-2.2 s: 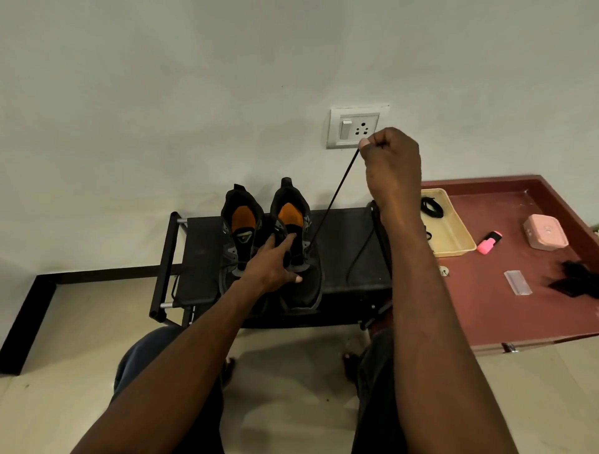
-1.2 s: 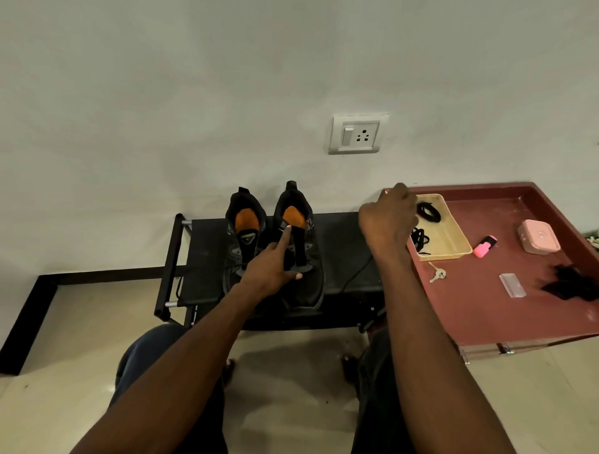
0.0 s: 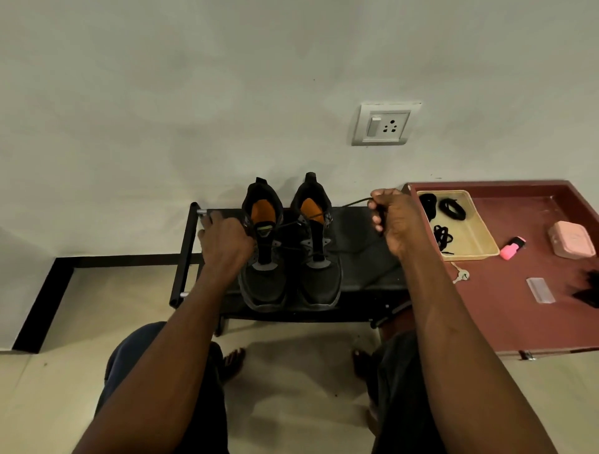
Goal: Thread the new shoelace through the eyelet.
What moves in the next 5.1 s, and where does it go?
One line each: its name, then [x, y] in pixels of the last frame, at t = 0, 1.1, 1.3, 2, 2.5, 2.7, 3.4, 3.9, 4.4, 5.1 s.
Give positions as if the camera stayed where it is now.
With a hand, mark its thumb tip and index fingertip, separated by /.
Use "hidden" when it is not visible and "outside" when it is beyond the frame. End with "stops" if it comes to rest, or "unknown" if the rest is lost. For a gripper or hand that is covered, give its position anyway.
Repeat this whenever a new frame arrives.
black shoelace: [343, 207] [318, 228] [320, 232] [323, 244] [327, 243] [328, 243] [328, 240] [364, 181] [352, 223] [366, 186]
left hand: [244, 240]/[235, 242] [319, 233]/[317, 216] [317, 231]/[321, 222] [315, 237]/[318, 237] [317, 242]/[324, 241] [321, 239]/[323, 240] [316, 257]/[313, 217] stops
right hand: [376, 198]/[374, 194] [325, 226]/[323, 228] [329, 231]/[331, 222] [334, 245]/[340, 250] [334, 253]/[333, 251] [334, 254]/[332, 252] [329, 235]/[330, 245] [426, 101]/[423, 109] [338, 249]/[339, 249] [406, 130]/[416, 121]

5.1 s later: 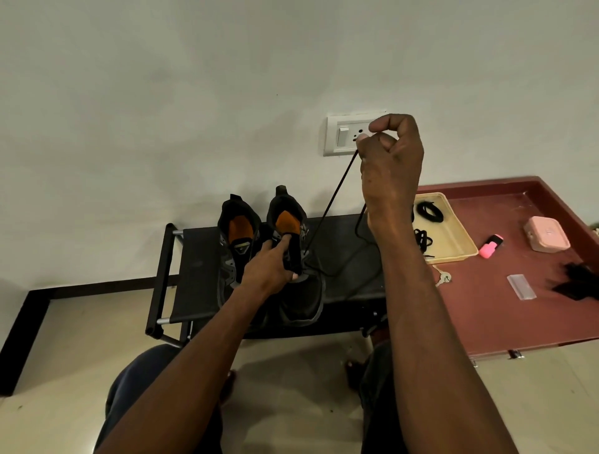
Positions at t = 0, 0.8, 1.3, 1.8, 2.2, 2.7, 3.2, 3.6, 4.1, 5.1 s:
black shoelace: [331, 199] [344, 265] [352, 248] [278, 239] [300, 240] [292, 241] [286, 253] [278, 256] [278, 258] [285, 255]
left hand: [295, 275]/[288, 231] [297, 274]/[289, 231] [287, 266]/[279, 226] [264, 222]/[284, 236] [247, 243]/[254, 245] [267, 247]/[270, 248] [268, 252]/[274, 255] [266, 255]/[271, 258] [264, 257]/[270, 261] [271, 258]/[277, 261]
right hand: [365, 141]/[373, 132] [368, 212]/[385, 198] [315, 266]/[322, 273] [291, 223]/[287, 224] [366, 227]/[377, 222] [320, 237]/[318, 245] [303, 253]/[292, 243] [288, 264]/[286, 258] [295, 261]/[293, 262] [298, 246]/[297, 252]

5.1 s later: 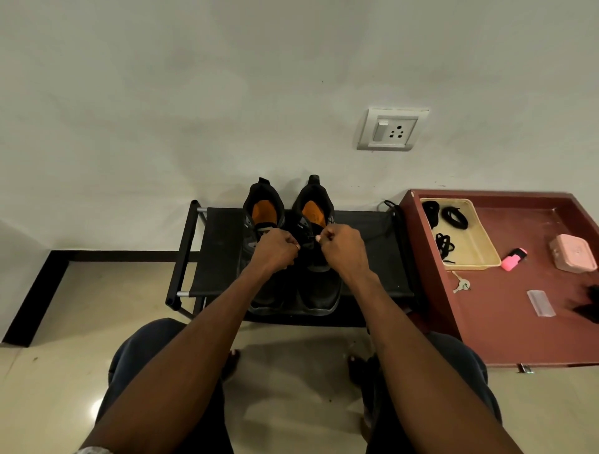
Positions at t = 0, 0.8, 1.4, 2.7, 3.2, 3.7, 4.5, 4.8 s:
black shoelace: [308, 243] [310, 246] [308, 246] [308, 245] [272, 178] [295, 229] [297, 190] [287, 195]
left hand: [294, 244]/[299, 249] [298, 248]/[296, 255] [296, 250]/[299, 249] [302, 245]/[303, 250] [232, 148]/[234, 149] [293, 246]/[293, 221] [282, 164]/[281, 175] [264, 184]/[264, 186]
right hand: [322, 236]/[320, 242] [325, 245]/[324, 252] [319, 248]/[314, 248] [325, 231]/[318, 232] [340, 239]/[317, 224] [339, 241]/[318, 225] [329, 236]/[320, 226] [328, 237]/[325, 236]

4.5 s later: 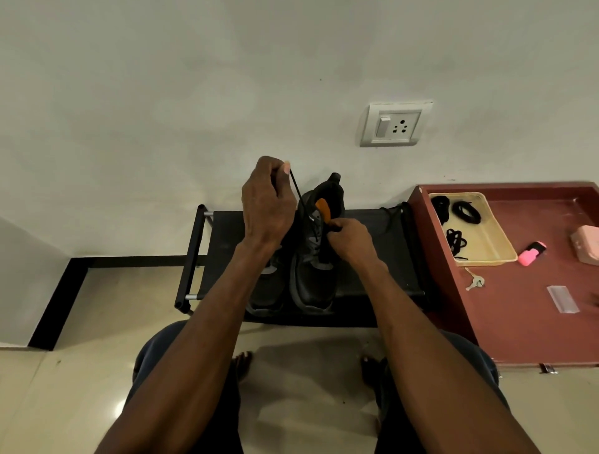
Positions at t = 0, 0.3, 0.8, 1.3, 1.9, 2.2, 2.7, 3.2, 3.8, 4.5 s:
black shoelace: [298, 190] [290, 195] [313, 237] [325, 255] [326, 252] [332, 250] [332, 251] [328, 246] [331, 238] [317, 244]
left hand: [281, 165]/[281, 176] [266, 185]/[266, 188] [307, 243]/[306, 229] [311, 248]/[309, 252] [306, 247]/[303, 253] [301, 246]/[298, 251] [293, 243]/[287, 250] [299, 233]/[312, 237] [315, 243]/[320, 244] [303, 241]/[304, 241]
right hand: [335, 236]/[326, 226] [334, 236]/[330, 235] [339, 237]/[339, 241] [339, 256]/[344, 256] [345, 250]/[346, 257] [358, 248]/[359, 253] [367, 252]/[370, 257] [337, 243]/[321, 235] [343, 236]/[341, 236] [330, 236]/[329, 245]

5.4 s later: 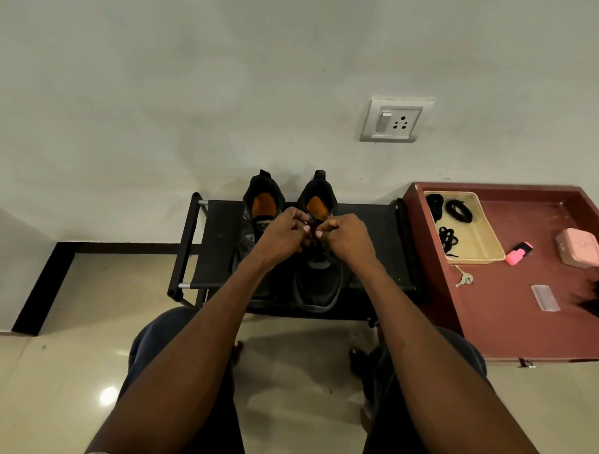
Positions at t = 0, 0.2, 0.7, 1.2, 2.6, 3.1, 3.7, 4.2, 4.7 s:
black shoelace: [313, 229] [314, 224] [309, 237] [311, 239] [264, 157] [295, 233] [285, 181] [258, 163] [308, 260]
left hand: [306, 227]/[308, 222] [299, 223]/[305, 216] [298, 241]/[303, 230] [300, 242]/[305, 231] [217, 93]/[211, 90] [283, 236]/[289, 236] [262, 144]/[253, 137] [235, 137]/[235, 122] [297, 263]/[291, 256]
right hand: [320, 232]/[316, 234] [333, 239]/[327, 245] [319, 241]/[314, 239] [319, 240]/[315, 237] [336, 236]/[321, 219] [335, 236]/[320, 221] [303, 251]/[320, 222] [306, 249]/[318, 220] [337, 251]/[334, 261]

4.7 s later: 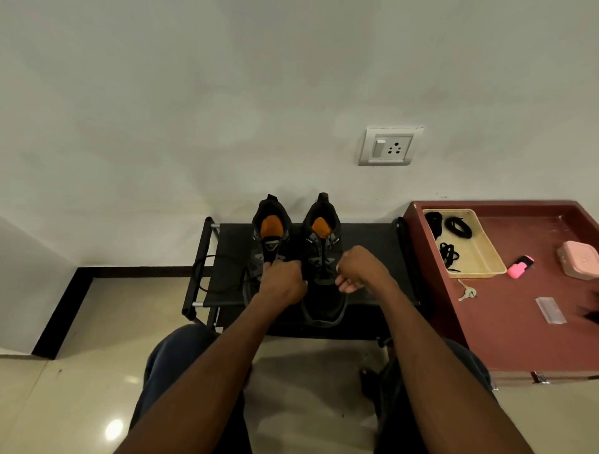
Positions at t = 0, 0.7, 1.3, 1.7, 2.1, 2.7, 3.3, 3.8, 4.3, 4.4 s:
black shoelace: [314, 276] [327, 234] [321, 241] [316, 246] [320, 240] [328, 246] [327, 251] [332, 252] [336, 252] [329, 255]
left hand: [303, 280]/[297, 273] [315, 237]/[318, 225] [319, 245]/[319, 237] [286, 238]/[285, 222] [318, 239]/[321, 240] [320, 248]/[324, 249] [321, 252]/[324, 257] [322, 253]/[324, 252] [317, 269]/[324, 246] [317, 274]/[322, 237]
right hand: [341, 267]/[338, 277] [335, 219]/[331, 213] [320, 232]/[324, 235] [339, 245]/[335, 246] [326, 238]/[325, 242] [332, 243]/[334, 240] [344, 248]/[335, 234] [340, 250]/[340, 246] [337, 253]/[337, 246] [331, 254]/[335, 256]

